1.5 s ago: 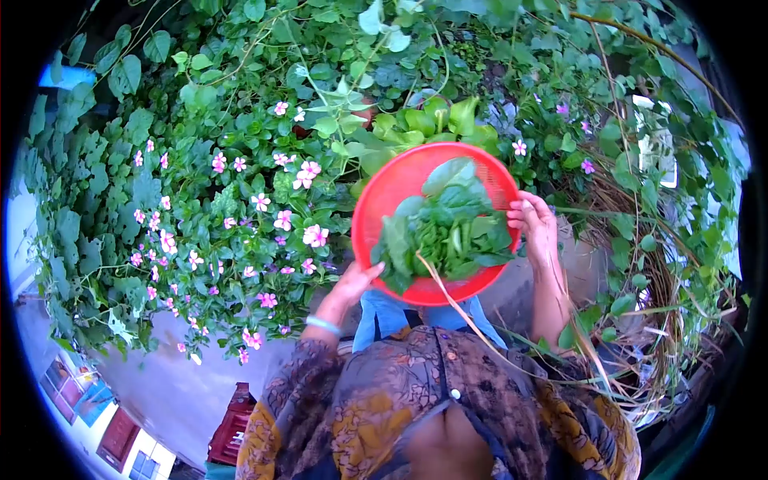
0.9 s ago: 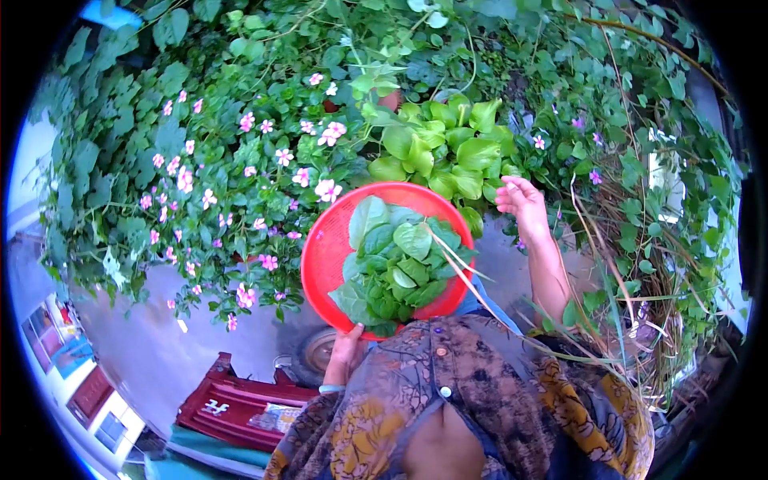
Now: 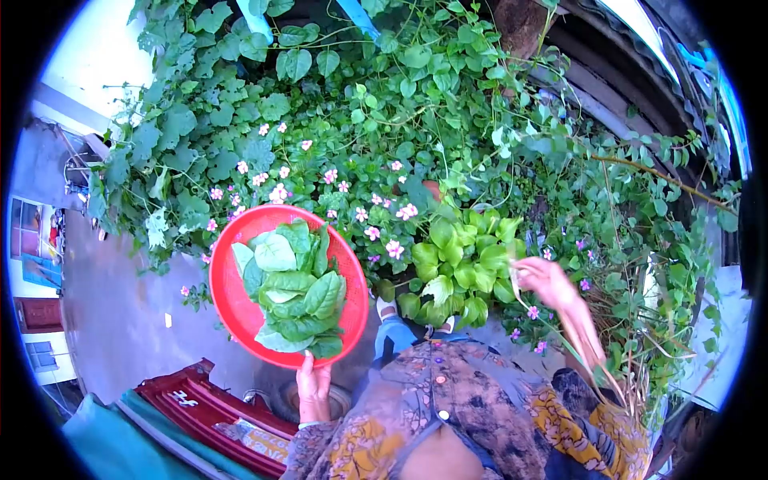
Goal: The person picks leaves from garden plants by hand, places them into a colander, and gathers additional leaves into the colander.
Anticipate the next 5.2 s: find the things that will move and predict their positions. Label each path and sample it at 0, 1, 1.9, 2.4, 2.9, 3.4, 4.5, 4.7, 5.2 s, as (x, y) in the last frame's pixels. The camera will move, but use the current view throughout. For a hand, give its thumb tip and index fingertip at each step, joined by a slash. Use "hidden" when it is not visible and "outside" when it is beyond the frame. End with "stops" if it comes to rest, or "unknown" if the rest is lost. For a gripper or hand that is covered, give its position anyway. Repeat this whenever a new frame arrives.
red plastic colander: (289, 286) (220, 282) (267, 301) (228, 283) (180, 304) (151, 325) (149, 329) (148, 328) (148, 307)
left hand: (307, 352)/(307, 341) (236, 342)/(238, 331) (282, 361)/(284, 346) (238, 341)/(244, 328) (192, 359)/(195, 349) (172, 371)/(175, 364) (175, 373)/(177, 365) (173, 374)/(175, 367) (173, 351)/(179, 344)
right hand: (523, 276)/(518, 266) (434, 255)/(427, 248) (283, 294)/(274, 268) (240, 315)/(219, 284) (173, 328)/(166, 313) (315, 305)/(315, 297) (305, 261)/(305, 253) (304, 261)/(304, 253) (280, 124)/(280, 120)

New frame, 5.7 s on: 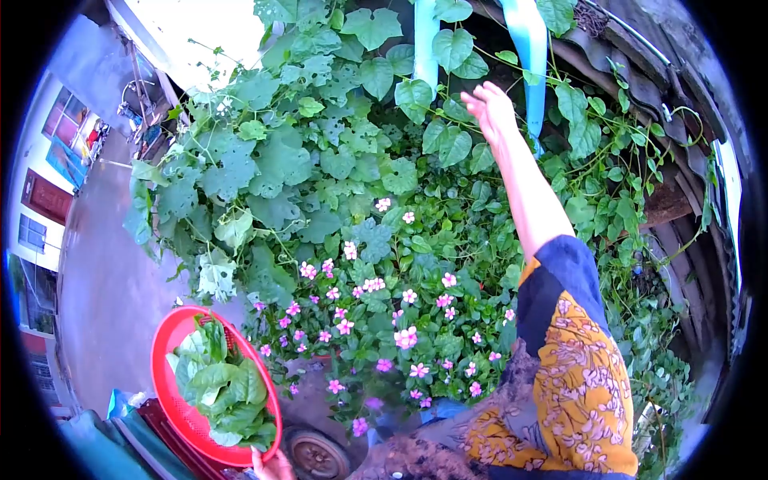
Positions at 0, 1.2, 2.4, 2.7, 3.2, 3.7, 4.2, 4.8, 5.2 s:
red plastic colander: (216, 385) (243, 371) (255, 369) (253, 372) (260, 367) (261, 366) (261, 363) (264, 362) (265, 355)
handful of green leaves: (454, 49) (457, 50) (463, 72) (460, 91) (449, 118) (453, 134) (457, 149) (433, 148) (437, 158)
left hand: (252, 448)/(255, 442) (273, 437)/(273, 428) (283, 431)/(286, 423) (281, 433)/(286, 426) (284, 425)/(289, 419) (285, 424)/(290, 417) (283, 421)/(289, 415) (288, 417)/(290, 413) (284, 412)/(290, 407)
right hand: (479, 90)/(486, 84) (455, 41)/(459, 44) (473, 53)/(473, 54) (452, 94)/(459, 83) (448, 108)/(453, 99) (453, 109)/(454, 103) (466, 132)/(468, 134) (440, 126)/(445, 128) (450, 135)/(455, 135)

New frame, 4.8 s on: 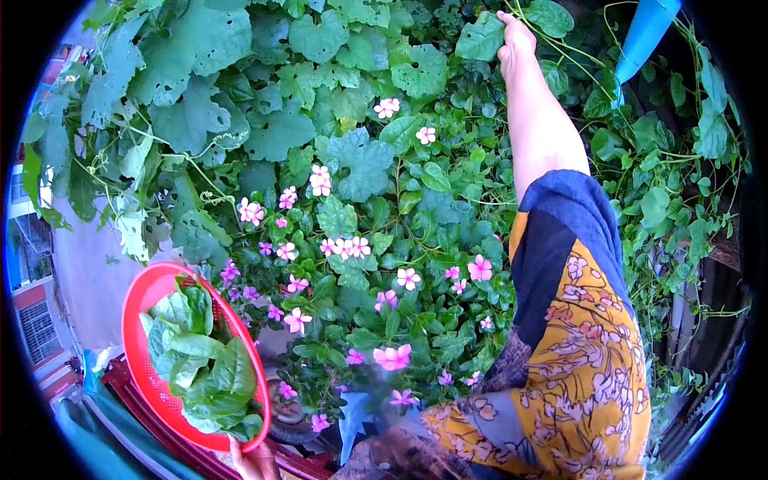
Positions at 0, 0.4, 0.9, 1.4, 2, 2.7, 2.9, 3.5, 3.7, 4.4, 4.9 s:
red plastic colander: (196, 356) (193, 351) (195, 356) (199, 357) (192, 349) (209, 350) (215, 354) (215, 360) (206, 362) (222, 353) (216, 345)
handful of green leaves: (482, 40) (493, 55) (527, 75) (514, 79) (555, 98) (533, 108) (540, 117) (540, 151) (550, 168) hidden hidden
left hand: (229, 437)/(233, 425) (222, 436)/(231, 422) (226, 437)/(233, 423) (227, 438)/(236, 428) (227, 433)/(234, 423) (243, 439)/(250, 427) (254, 451)/(259, 436) (255, 455)/(260, 445) (251, 456)/(256, 444) (260, 456)/(265, 445) (253, 453)/(262, 444)
right hand: (498, 12)/(504, 19) (520, 27)/(525, 29) (530, 29)/(536, 34) (526, 47)/(523, 47) (584, 80)/(586, 80) (550, 83)/(553, 83) (558, 86)/(554, 82) (549, 123)/(549, 123) (556, 135)/(553, 132) (567, 54)/(565, 52) (596, 54)/(593, 49)

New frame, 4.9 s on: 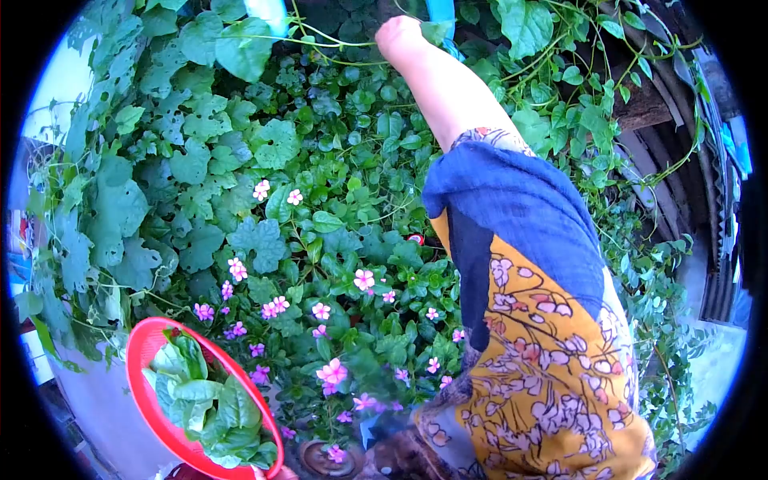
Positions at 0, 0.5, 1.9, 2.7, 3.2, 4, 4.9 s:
red plastic colander: (204, 400) (205, 415) (207, 400) (219, 387) (232, 391) (265, 351) (346, 322)
handful of green leaves: hidden hidden (494, 108) (514, 38) (521, 56) (436, 362) (303, 389)
left hand: (251, 469)/(256, 462) (254, 479)/(260, 470) outside/(263, 465) (271, 475)/(276, 459) (283, 479)/(290, 462) (299, 453)/(287, 426) (341, 422)/(326, 397)
right hand: (391, 41)/(391, 36) (400, 61)/(398, 60) (503, 74)/(503, 74) (533, 6)/(528, 12) (552, 38)/(543, 38) (425, 339)/(411, 336) (255, 383)/(244, 372)

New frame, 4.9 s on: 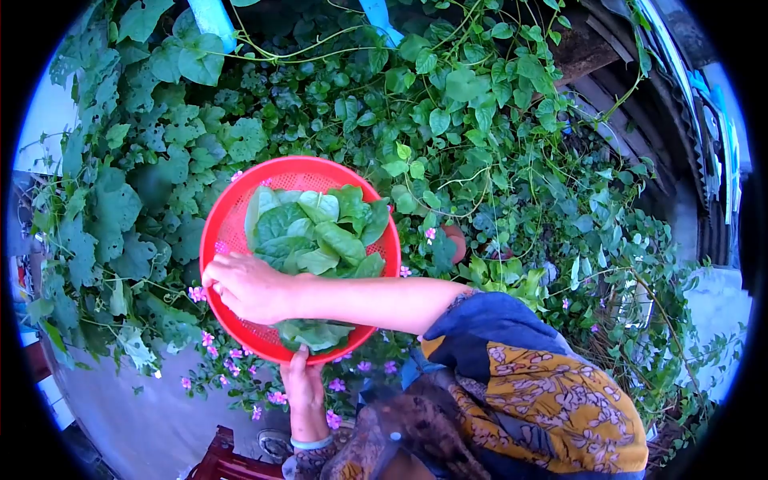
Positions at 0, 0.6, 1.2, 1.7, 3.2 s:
leafy climbing vine: (454, 48) (454, 48) (454, 48) (443, 69) (413, 71)
left hand: (302, 349)/(292, 331) (294, 347)/(283, 329) (291, 344)/(278, 327) (287, 343)/(276, 327) (296, 346)/(284, 330)
right hand: (220, 293)/(214, 287) (289, 208)/(271, 199) (463, 90)/(476, 86) (471, 101)/(474, 100) (470, 85)/(470, 85)

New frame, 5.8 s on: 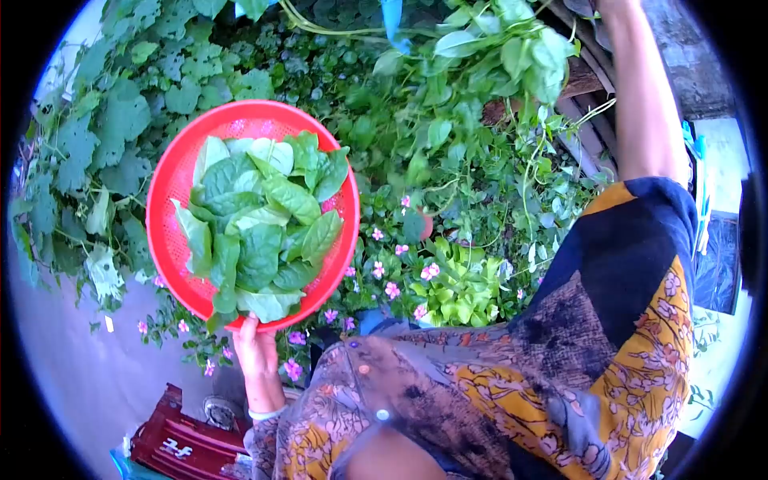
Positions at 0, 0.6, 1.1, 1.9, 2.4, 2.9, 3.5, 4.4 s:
leafy climbing vine: hidden (553, 53) (557, 58) (516, 94) (522, 104) (484, 106) (559, 69) hidden

